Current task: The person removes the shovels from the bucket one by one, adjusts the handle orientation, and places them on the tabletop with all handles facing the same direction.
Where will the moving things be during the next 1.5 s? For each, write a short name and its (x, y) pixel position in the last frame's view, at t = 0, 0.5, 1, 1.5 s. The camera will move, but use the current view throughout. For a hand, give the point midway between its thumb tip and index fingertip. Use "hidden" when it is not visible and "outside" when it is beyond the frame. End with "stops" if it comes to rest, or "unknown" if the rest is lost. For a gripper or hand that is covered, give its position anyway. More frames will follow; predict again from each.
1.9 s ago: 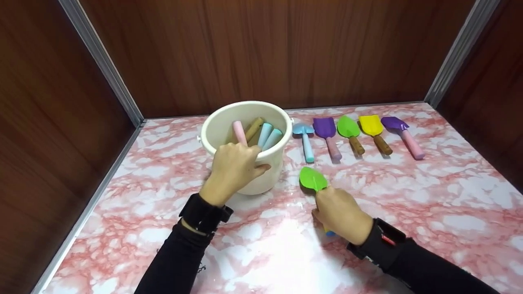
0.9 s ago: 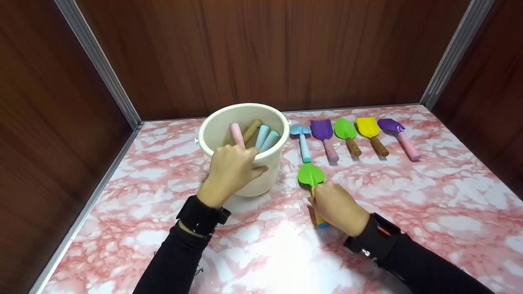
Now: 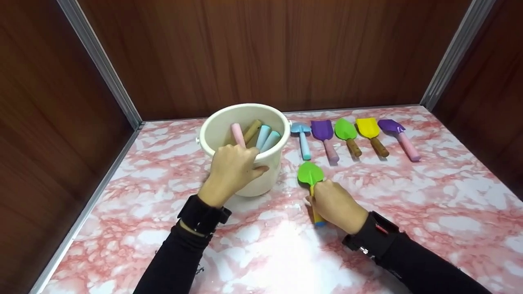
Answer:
right hand: (317, 197) (316, 199) (325, 156) unknown

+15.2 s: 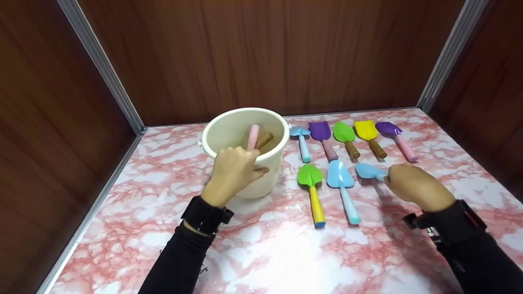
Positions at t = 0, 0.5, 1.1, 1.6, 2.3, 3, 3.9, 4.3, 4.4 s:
light blue flat-tipped shovel: (386, 176) (375, 189) stops
right hand: (395, 181) (384, 201) (380, 200) (380, 199) (377, 195) (377, 196) (380, 184) (367, 152) (353, 141)

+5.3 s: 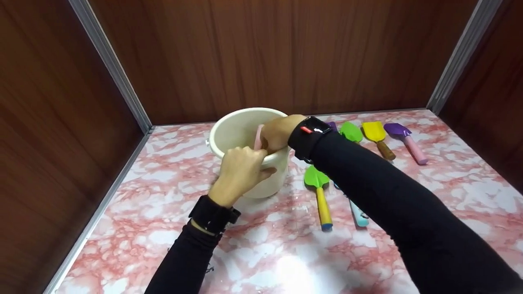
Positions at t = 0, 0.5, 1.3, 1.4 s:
right hand: (272, 153) (274, 153) (271, 141) (272, 137)

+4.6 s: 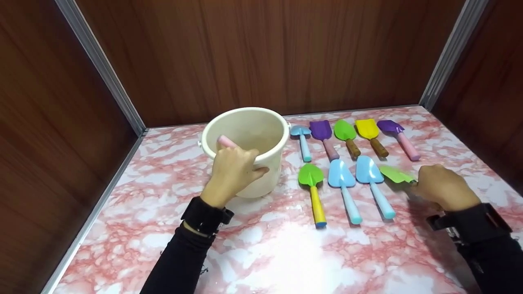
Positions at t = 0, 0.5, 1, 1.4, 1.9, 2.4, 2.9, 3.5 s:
light green shovel with wooden handle: (414, 183) (408, 190) (408, 189) (407, 188) (403, 183) (404, 183) (404, 184) hidden
right hand: (419, 188) (413, 198) (419, 201) (416, 195) (412, 186) (412, 186) (409, 173) unknown

